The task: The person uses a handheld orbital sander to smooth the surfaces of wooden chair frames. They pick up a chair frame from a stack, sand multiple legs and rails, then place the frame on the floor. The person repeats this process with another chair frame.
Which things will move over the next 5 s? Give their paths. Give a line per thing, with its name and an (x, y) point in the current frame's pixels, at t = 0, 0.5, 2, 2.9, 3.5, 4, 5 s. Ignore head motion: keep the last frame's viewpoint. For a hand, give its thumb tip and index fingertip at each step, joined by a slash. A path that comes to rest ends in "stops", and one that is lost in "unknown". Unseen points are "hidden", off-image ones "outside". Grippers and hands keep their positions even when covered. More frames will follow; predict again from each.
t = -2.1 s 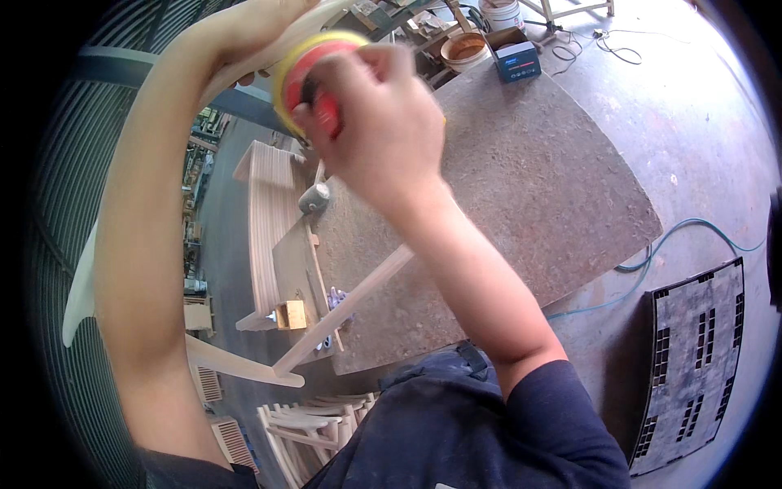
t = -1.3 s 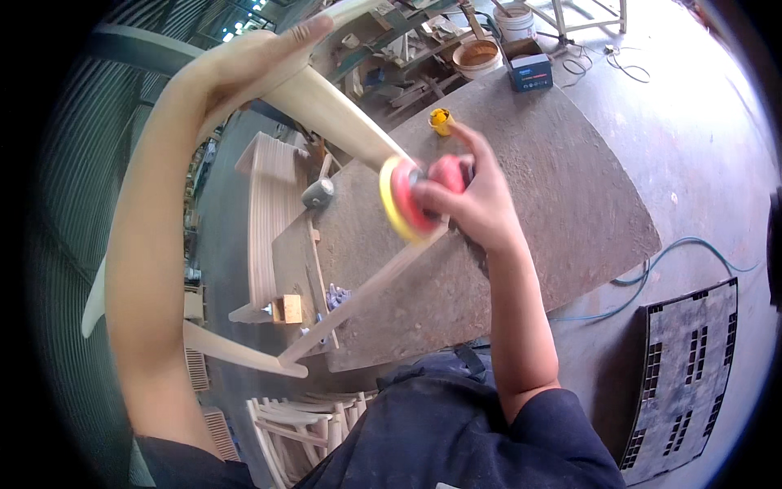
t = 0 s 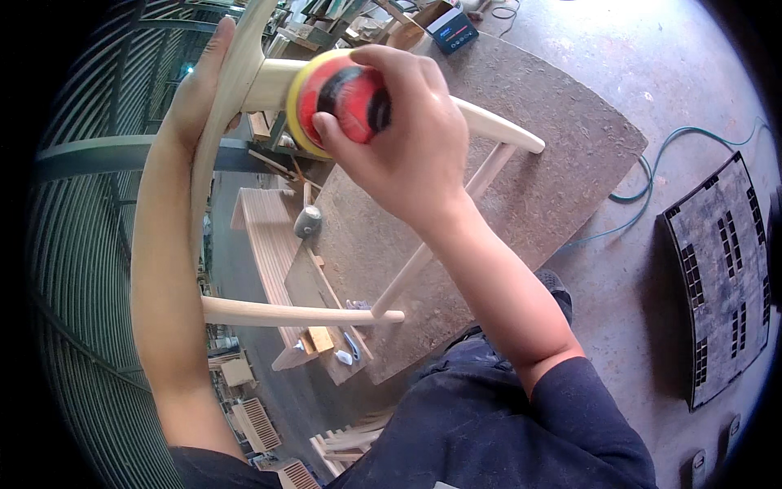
wooden chair side frame: (275, 86) (429, 104) (247, 87) (396, 97) (383, 98) (350, 96) (338, 97)
red and yellow orbital sander: (345, 104) (293, 100) (297, 65) (279, 112) (319, 54) (265, 164) (498, 238)
left hand: (227, 25)/(261, 68) (228, 33)/(263, 63) (232, 27)/(270, 51) (226, 30)/(259, 54) (223, 20)/(262, 52) (222, 38)/(258, 63) (212, 214)/(228, 188)
right hand: (331, 121)/(363, 62) (283, 131)/(285, 95) (300, 64)/(320, 27) (278, 146)/(277, 123) (295, 17)/(317, 8) (266, 200)/(255, 184) (494, 245)/(508, 214)

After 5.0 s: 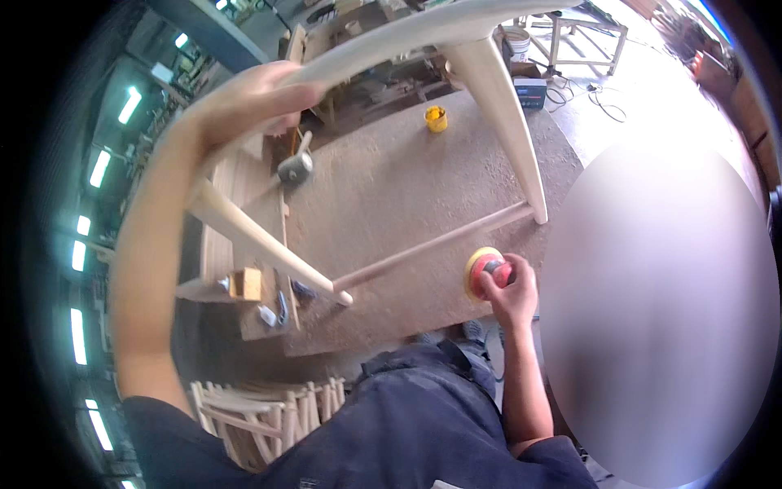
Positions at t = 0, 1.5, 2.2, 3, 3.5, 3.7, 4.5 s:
wooden chair side frame: (495, 104) (271, 270) (277, 285) (231, 241) (212, 185) (199, 173) (182, 163)
red and yellow orbital sander: (490, 273) (221, 203) (217, 213) (322, 252) (240, 243) (222, 220) (202, 216)
left hand: (322, 102)/(309, 91) (185, 127)/(195, 136) (185, 130)/(197, 138) (155, 186)/(175, 182) (161, 154)/(171, 170) (165, 150)/(172, 171) (165, 158)/(170, 182)
right hand: (485, 276)/(507, 257) (228, 217)/(209, 205) (220, 223)/(204, 217) (316, 260)/(339, 230) (242, 254)/(239, 237) (226, 226)/(217, 217) (206, 227)/(196, 219)

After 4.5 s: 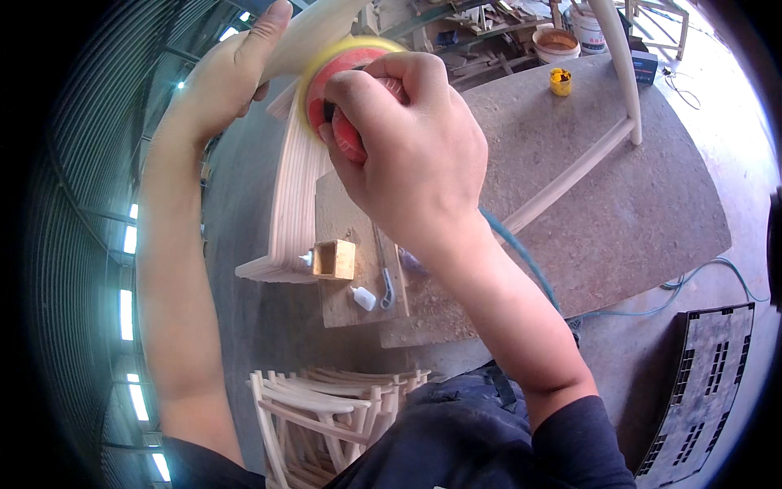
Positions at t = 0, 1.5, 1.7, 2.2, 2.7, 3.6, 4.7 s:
wooden chair side frame: (305, 37) (332, 60) (401, 143) (321, 27) (396, 135) (336, 278) outside
red and yellow orbital sander: (352, 100) (403, 61) (483, 33) (362, 89) (465, 43) (502, 275) (649, 298)
left hand: (283, 15)/(273, 74) (289, 9)/(273, 69) (293, 2)/(276, 69) outside/(273, 67) (281, 5)/(270, 72) (229, 351)/(183, 260) (545, 158)/(493, 80)
right hand: (350, 127)/(344, 100) (401, 69)/(431, 25) (474, 39)/(516, 10) (349, 124)/(347, 98) (456, 45)/(490, 19) (502, 287)/(511, 243) (647, 305)/(665, 283)

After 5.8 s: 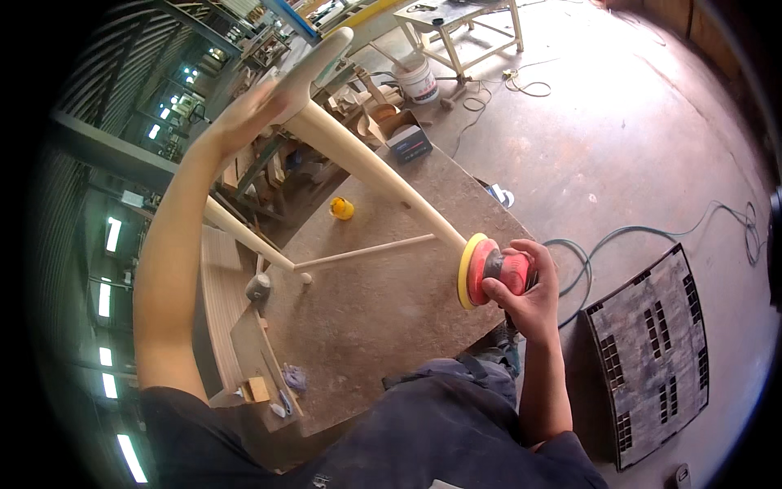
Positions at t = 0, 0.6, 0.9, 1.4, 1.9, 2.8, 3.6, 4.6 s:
wooden chair side frame: (360, 165) (333, 174) (387, 199) (375, 317) (402, 175) (370, 170) (426, 157) (476, 349)
red and yellow orbital sander: (495, 271) (389, 137) (329, 145) (283, 180) (320, 125) (488, 282) (496, 276) (496, 276)
left hand: (293, 96)/(293, 89) (241, 134)/(244, 169) (239, 148)/(240, 167) (247, 140)/(246, 157) (242, 148)/(246, 167) (267, 152)/(256, 176) (283, 287)/(236, 267) (340, 439)/(388, 409)
right hand: (487, 282)/(517, 245) (385, 140)/(409, 111) (328, 140)/(340, 106) (295, 179)/(296, 153) (325, 127)/(338, 89) (490, 290)/(493, 267) (420, 233)/(425, 196) (583, 426)/(633, 422)

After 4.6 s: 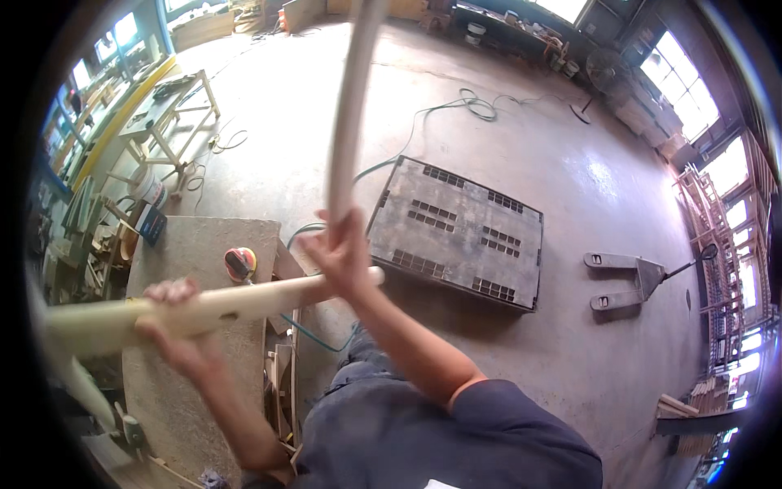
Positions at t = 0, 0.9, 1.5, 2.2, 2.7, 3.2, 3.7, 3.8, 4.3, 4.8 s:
wooden chair side frame: (244, 303) (436, 199) (424, 199) (411, 213) (397, 207) stops
red and yellow orbital sander: (240, 263) (240, 263) (240, 263) (240, 263) (240, 263) (240, 263) (237, 260) (240, 259) (252, 253) (243, 247)
worn grey-brown sanding disc: hidden hidden hidden hidden hidden hidden (248, 273) (255, 261) (258, 256) (250, 251)
left hand: (139, 335)/(157, 301) (399, 239)/(398, 248) (398, 248)/(391, 256) (379, 375)/(372, 388) (394, 352)/(387, 360) (319, 362)/(323, 365) (247, 328)/(255, 329) (226, 306)/(240, 306) (227, 265)/(235, 281) (223, 264)/(236, 276)
right hand: (301, 233)/(340, 200) (475, 258)/(478, 261) (446, 245)/(448, 248) (439, 266)/(443, 270) (453, 293)/(454, 293) (315, 264)/(313, 251) (238, 261)/(238, 252) (232, 243)/(232, 251) (247, 231)/(239, 252) (232, 226)/(233, 248)

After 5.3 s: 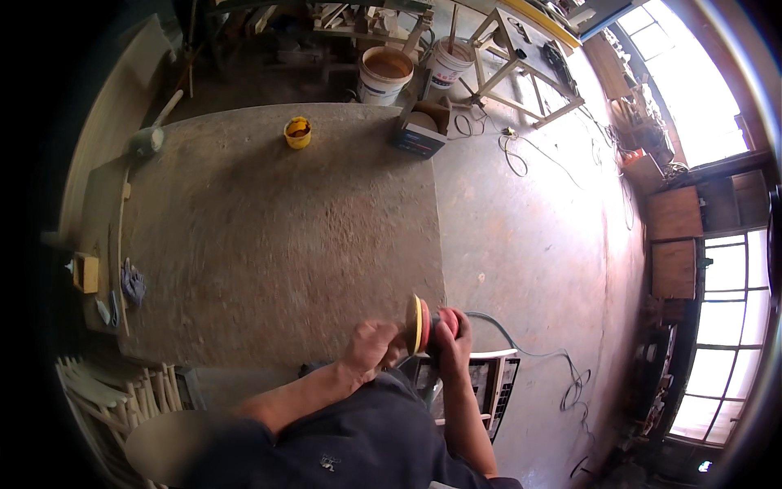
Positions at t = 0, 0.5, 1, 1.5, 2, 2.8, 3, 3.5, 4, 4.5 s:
red and yellow orbital sander: (430, 325) (428, 316) (458, 297) (429, 341) (441, 373) (435, 376) (435, 374) (444, 358) (452, 352) (441, 394)
worn grey-brown sanding disc: (411, 325) (416, 318) (261, 289) (367, 221) (404, 221) stops
blue-backed sanding disc: hidden hidden hidden hidden (417, 132) (398, 151) (393, 156) (422, 133) (406, 303) (419, 369)
dark blue cardboard box: (422, 130) (422, 130) (422, 130) (422, 130) (419, 132) (398, 143) stops
left hand: (404, 331)/(407, 343) (398, 317)/(401, 337) (235, 301)/(245, 318) (351, 223)/(344, 224) (395, 136)/(394, 139) (388, 167)/(387, 156) (386, 163)/(385, 153) (414, 131)/(412, 130) (377, 311)/(409, 298) (402, 413)/(429, 379)
right hand: (440, 324)/(446, 310) (437, 322)/(448, 302) (463, 294)/(471, 301) (430, 342)/(443, 334) (441, 374)/(458, 370) (432, 378)/(451, 375) (431, 377)/(451, 374) (434, 369)/(462, 356) (434, 366)/(481, 349) (428, 408)/(471, 388)

